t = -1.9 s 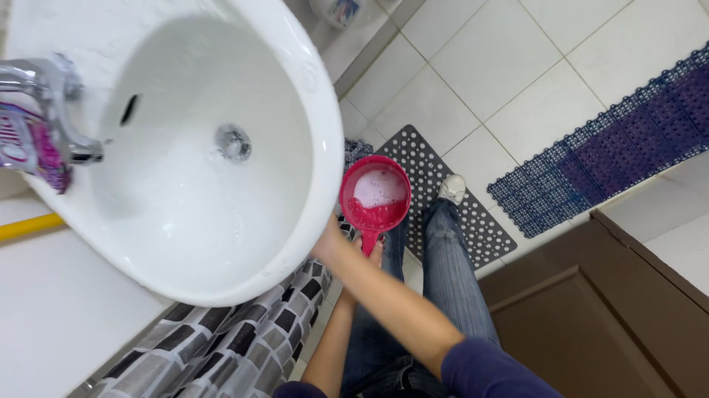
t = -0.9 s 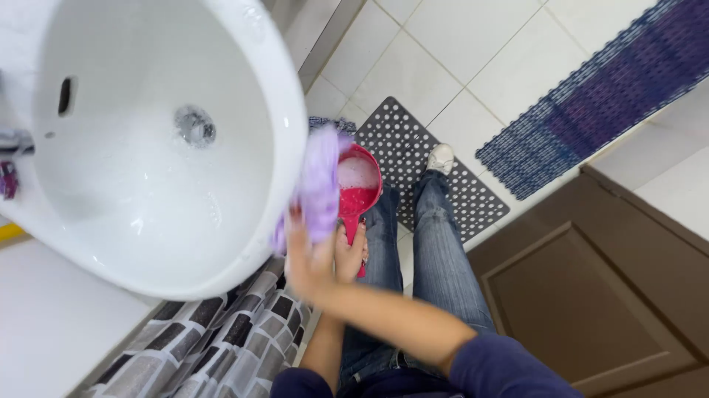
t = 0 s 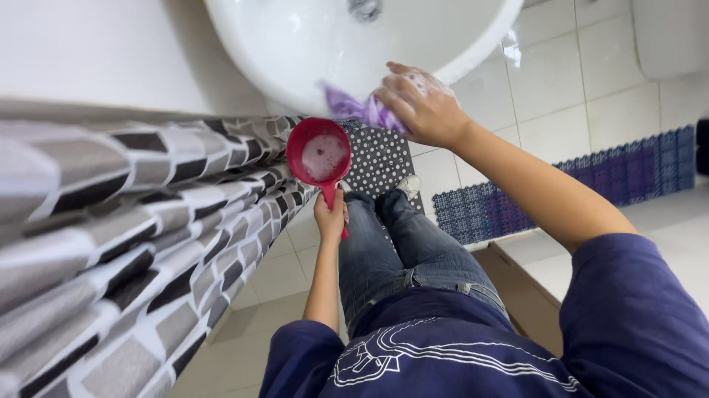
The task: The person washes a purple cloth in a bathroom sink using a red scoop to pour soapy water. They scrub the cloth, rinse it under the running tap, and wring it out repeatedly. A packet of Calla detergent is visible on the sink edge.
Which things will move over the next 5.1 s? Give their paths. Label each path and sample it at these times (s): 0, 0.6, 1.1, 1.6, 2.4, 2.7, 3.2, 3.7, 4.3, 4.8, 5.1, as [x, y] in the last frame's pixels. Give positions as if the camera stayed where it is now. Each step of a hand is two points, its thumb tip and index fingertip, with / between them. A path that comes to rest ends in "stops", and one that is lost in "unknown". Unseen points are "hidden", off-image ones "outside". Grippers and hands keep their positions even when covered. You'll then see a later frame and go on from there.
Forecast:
purple striped cloth: [366, 108] hidden hidden outside [378, 92] [317, 19] [453, 44] [314, 80] [403, 36] [336, 71] [451, 8]
red plastic scoop: [319, 153] [338, 156] [336, 143] [330, 161] [304, 150] [306, 148] [311, 145] [296, 142] [286, 128] [274, 86] [290, 58]
left hand: [339, 190]/[340, 193] [348, 201]/[347, 202] [333, 194]/[333, 194] [335, 201]/[337, 202] [320, 182]/[327, 192] [323, 181]/[329, 191] [322, 178]/[327, 188] [313, 179]/[318, 187] [309, 169]/[317, 178] [310, 142]/[318, 149] [323, 123]/[328, 127]
right hand: [388, 122]/[374, 93] [306, 42]/[309, 39] [376, 87]/[372, 72] outside [380, 99]/[397, 103] [287, 23]/[311, 13] [456, 59]/[464, 5] [318, 105]/[318, 105] [383, 75]/[397, 30] [346, 87]/[338, 84] [476, 3]/outside

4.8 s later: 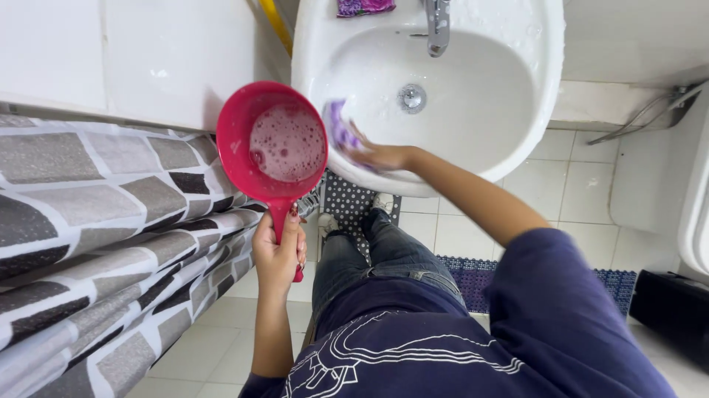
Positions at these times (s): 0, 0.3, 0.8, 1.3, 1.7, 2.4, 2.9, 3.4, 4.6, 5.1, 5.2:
purple striped cloth: [341, 128] [468, 106] [446, 98] [403, 149] [414, 117] [468, 148] [449, 128] [407, 104] [485, 82] [428, 125] [369, 126]
red plastic scoop: [271, 143] [298, 125] [368, 147] [330, 130] [302, 133] [301, 126] [296, 133] [298, 127] [295, 130] [310, 120] [314, 115]
left hand: [293, 213]/[298, 218] [312, 203]/[316, 204] [352, 216]/[353, 217] [322, 209]/[325, 210] [306, 210]/[309, 211] [306, 204]/[309, 209] [301, 208]/[304, 211] [303, 201]/[304, 206] [295, 203]/[298, 208] [307, 194]/[308, 198] [314, 191]/[313, 195]
right hand: [346, 151]/[339, 137] [492, 112]/[471, 96] [445, 123]/[450, 82] [401, 151]/[398, 117] [420, 147]/[420, 116] [459, 154]/[470, 135] [466, 101]/[430, 94] [418, 74]/[398, 89] [441, 122]/[440, 84] [416, 156]/[416, 124] [360, 153]/[360, 129]

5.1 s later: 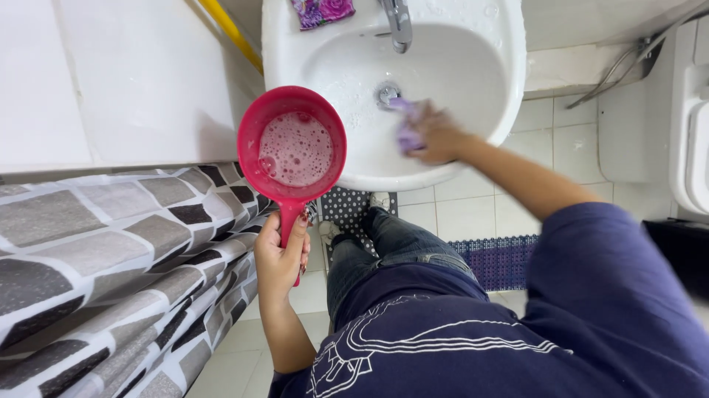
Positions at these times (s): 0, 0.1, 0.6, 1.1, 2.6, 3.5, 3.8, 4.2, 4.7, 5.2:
purple striped cloth: [410, 124] [353, 136] [477, 125] [484, 147] [548, 74] [436, 111] stops
red plastic scoop: [291, 145] [300, 138] [350, 108] [433, 101] [469, 65] [410, 80] [405, 84] [409, 77] [392, 67] [392, 67]
Calla detergent packet: [322, 11] [322, 11] [322, 11] [322, 11] [322, 11] [322, 11] [322, 11] [322, 11] [322, 11] outside
left hand: [302, 217]/[304, 220] [308, 213]/[308, 217] [325, 190]/[325, 196] [362, 178]/[354, 185] [393, 139]/[383, 147] [381, 126]/[383, 140] [382, 131]/[387, 141] [378, 126]/[374, 127] [322, 74]/[309, 56] [300, 32]/[267, 6]
right hand: [404, 157]/[399, 125] [349, 164]/[344, 140] [454, 147]/[469, 135] [488, 171]/[487, 165] [502, 105]/[537, 92] outside [419, 4]/outside outside [383, 81]/[379, 87] [374, 104]/[379, 92]

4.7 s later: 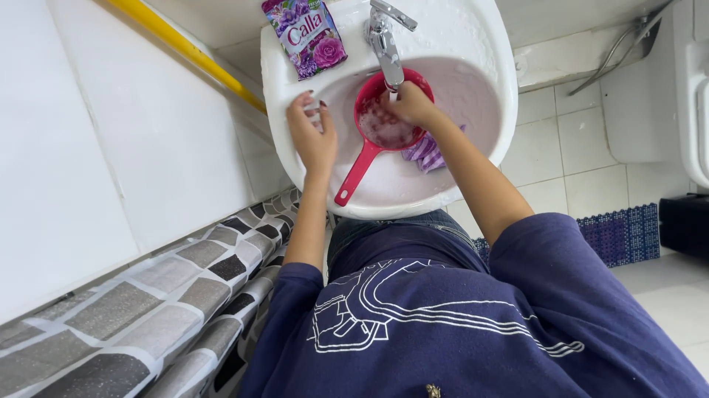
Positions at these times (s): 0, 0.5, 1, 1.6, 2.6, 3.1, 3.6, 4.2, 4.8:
Calla detergent packet: [304, 33] [294, 35] [301, 39] [335, 100] [347, 135] [354, 138] [349, 143] [361, 136] [322, 134]
left hand: [324, 108]/[309, 93] [296, 69]/[263, 52] [294, 48]/[277, 43] [325, 104]/[319, 94] [342, 141]/[340, 138] [344, 144]/[344, 139] [338, 140]/[346, 147] [350, 135]/[356, 147] [310, 133]/[317, 148]
right hand: [382, 98]/[378, 104] [375, 119]/[378, 106] [378, 132]/[377, 127] [373, 127]/[373, 105] [353, 160]/[349, 150] [362, 147]/[355, 147] [356, 149]/[349, 146] [369, 126]/[360, 131] [374, 118]/[383, 121]

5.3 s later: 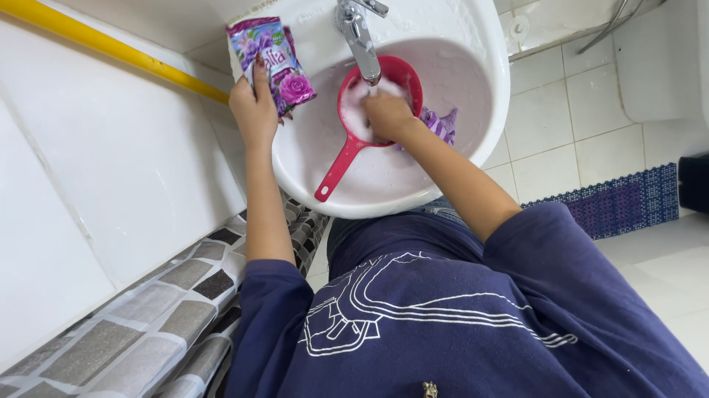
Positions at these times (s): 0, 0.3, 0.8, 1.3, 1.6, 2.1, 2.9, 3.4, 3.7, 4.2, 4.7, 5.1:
purple striped cloth: [439, 126] [439, 126] [439, 126] [439, 126] [439, 126] [439, 126] [398, 171] [378, 114] [372, 106] [365, 96] [372, 107] [410, 106]
Calla detergent packet: [271, 64] [271, 43] [266, 50] stops
chrome tap lever: [370, 4] [370, 4] [370, 4] outside outside [335, 17] stops
left hand: [261, 64]/[269, 85] [280, 56]/[244, 47] [319, 34]/[292, 9] [366, 6]/outside outside [365, 139]/[351, 153] [365, 128]/[352, 150] [361, 124]/[356, 152] [358, 123]/[352, 151] stops
right hand: [374, 130]/[370, 126] [375, 111]/[367, 96] [381, 125]/[375, 113] [373, 131]/[369, 120] [370, 126]/[366, 120] [372, 129]/[374, 112] [397, 171]/[406, 149] [386, 93]/[388, 84] [378, 114]/[385, 113] [375, 118]/[378, 80] [364, 105]/[376, 98] [376, 119]/[379, 99]

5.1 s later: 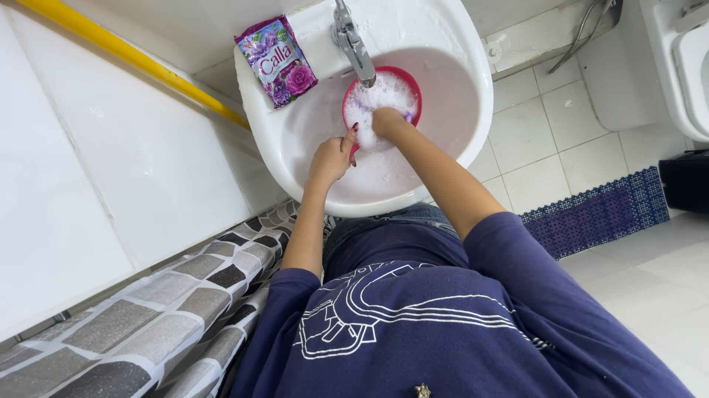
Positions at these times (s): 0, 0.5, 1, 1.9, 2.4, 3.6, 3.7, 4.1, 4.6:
purple striped cloth: [405, 115] [367, 107] [367, 109] [368, 113] [375, 112] [365, 108] [368, 110] [369, 118] [370, 126]
left hand: [354, 128]/[352, 162] [356, 131]/[353, 165] [352, 132]/[350, 165] [373, 144]/[368, 125] [357, 101]/[356, 99] [350, 105]/[361, 101] [346, 106]/[361, 102] [354, 100]/[365, 94] [354, 116]/[375, 109]
right hand: [374, 132]/[375, 114] [364, 128]/[377, 96] [377, 123]/[377, 120] [383, 123]/[375, 105] [365, 110]/[373, 108] [364, 117]/[367, 111] [362, 108]/[366, 103] [354, 110]/[367, 88] [358, 122]/[366, 110]

